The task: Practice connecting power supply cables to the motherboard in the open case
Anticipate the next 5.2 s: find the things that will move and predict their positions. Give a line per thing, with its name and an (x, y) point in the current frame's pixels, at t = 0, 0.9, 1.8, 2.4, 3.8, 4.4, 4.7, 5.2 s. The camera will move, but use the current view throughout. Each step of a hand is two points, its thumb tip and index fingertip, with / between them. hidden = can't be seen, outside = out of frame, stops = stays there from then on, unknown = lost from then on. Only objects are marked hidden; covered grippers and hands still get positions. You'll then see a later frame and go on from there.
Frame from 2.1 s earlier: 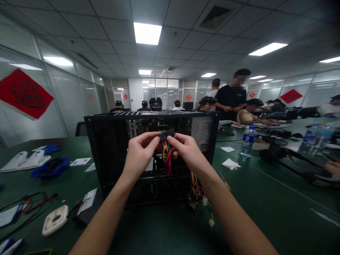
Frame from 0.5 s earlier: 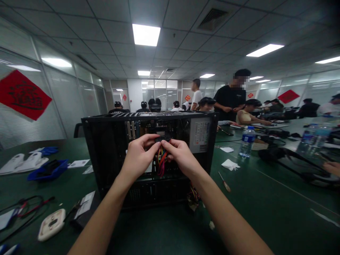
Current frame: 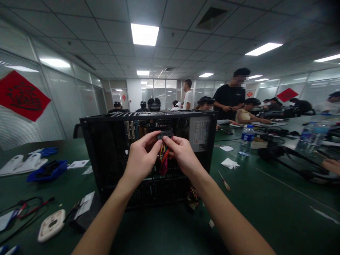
black motherboard power connector with multicolored wires: (165, 136) (168, 135) (164, 146) (158, 157) stops
left hand: (164, 142)/(163, 133) (170, 148)/(169, 134) (159, 150)/(161, 154) (157, 161)/(156, 167) (156, 159)/(155, 163) stops
right hand: (163, 137)/(162, 144) (168, 134)/(165, 140) (164, 142)/(164, 147) (162, 154)/(164, 162) (161, 154)/(163, 161) (161, 155)/(159, 156) (163, 157)/(161, 156) (162, 158)/(160, 158)

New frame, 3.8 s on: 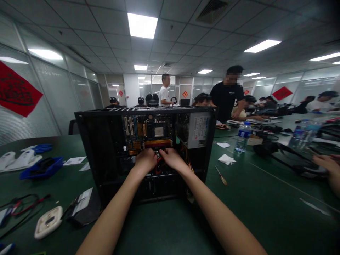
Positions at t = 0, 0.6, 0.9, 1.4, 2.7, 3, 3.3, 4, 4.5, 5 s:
right hand: (160, 151)/(162, 158) (160, 152)/(158, 152) (162, 153)/(160, 153) (161, 155)/(159, 155) (160, 155)/(160, 152) stops

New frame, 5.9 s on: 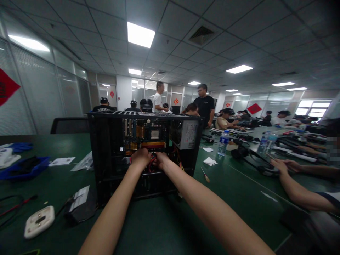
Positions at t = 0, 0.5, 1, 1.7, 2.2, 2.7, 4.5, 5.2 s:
black motherboard power connector with multicolored wires: (152, 156) (152, 155) (153, 155) (151, 156) (150, 155) (151, 155) (160, 164) (153, 154)
left hand: (151, 154)/(148, 157) (151, 154)/(148, 158) (152, 154)/(148, 157) (148, 158)/(151, 160) (149, 158)/(152, 160) (150, 159)/(153, 161) (160, 163)/(157, 168) (152, 142)/(150, 146)
right hand: (154, 154)/(155, 153) (155, 154)/(154, 153) (155, 154)/(154, 159) (150, 157)/(149, 163) stops

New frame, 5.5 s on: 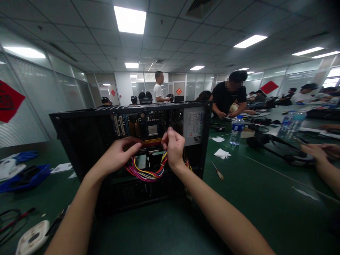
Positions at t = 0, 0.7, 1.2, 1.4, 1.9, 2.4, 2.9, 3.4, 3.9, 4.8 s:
black motherboard power connector with multicolored wires: (133, 154) (136, 155) (132, 151) (134, 151) (135, 146) (143, 140) (154, 137) (154, 136) (155, 135) (157, 132)
left hand: (143, 145)/(144, 146) (141, 154)/(137, 161) (142, 141)/(135, 154) (142, 141)/(135, 154) (139, 142)/(141, 145) (146, 151)/(148, 143) (147, 144)/(146, 141) (152, 142)/(150, 136) (152, 141)/(149, 133) (158, 137)/(158, 142)
right hand: (169, 128)/(164, 143) (143, 146)/(144, 155) (131, 157)/(136, 166) (134, 156)/(140, 165) (136, 150)/(139, 158) (142, 142)/(144, 142) (151, 133)/(152, 140) (151, 134)/(151, 139) (152, 132)/(152, 137) (155, 128)/(154, 132)

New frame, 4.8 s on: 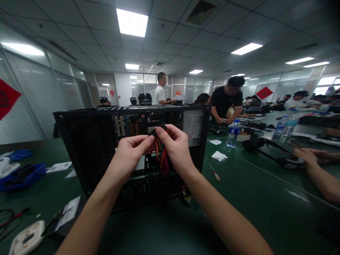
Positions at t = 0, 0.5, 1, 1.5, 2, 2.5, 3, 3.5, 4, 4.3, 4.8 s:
black motherboard power connector with multicolored wires: (158, 132) (158, 133) (157, 133) (156, 133) (157, 135) (153, 155) stops
left hand: (159, 138)/(159, 142) (160, 139)/(162, 143) (161, 139)/(161, 145) (157, 137)/(156, 143) (155, 139)/(155, 144) (151, 158)/(150, 165) (149, 157)/(148, 161) stops
right hand: (157, 128)/(156, 133) (157, 129)/(156, 133) (157, 128)/(155, 133) (157, 130)/(159, 138) (157, 136)/(157, 136) (157, 151)/(161, 159) (155, 152)/(161, 160) stops

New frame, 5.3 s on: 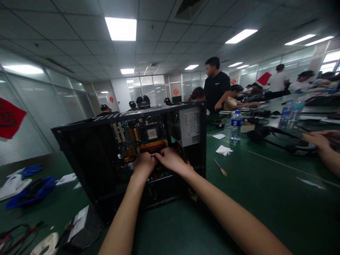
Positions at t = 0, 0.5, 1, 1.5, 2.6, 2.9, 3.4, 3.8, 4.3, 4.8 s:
right hand: (156, 154)/(160, 161) (158, 154)/(160, 160) (158, 155)/(155, 158) (158, 155)/(155, 159) (157, 153)/(156, 157) (157, 153)/(156, 157) (158, 153)/(157, 157) (158, 154)/(157, 158) (158, 154)/(158, 157) (157, 153)/(158, 153)

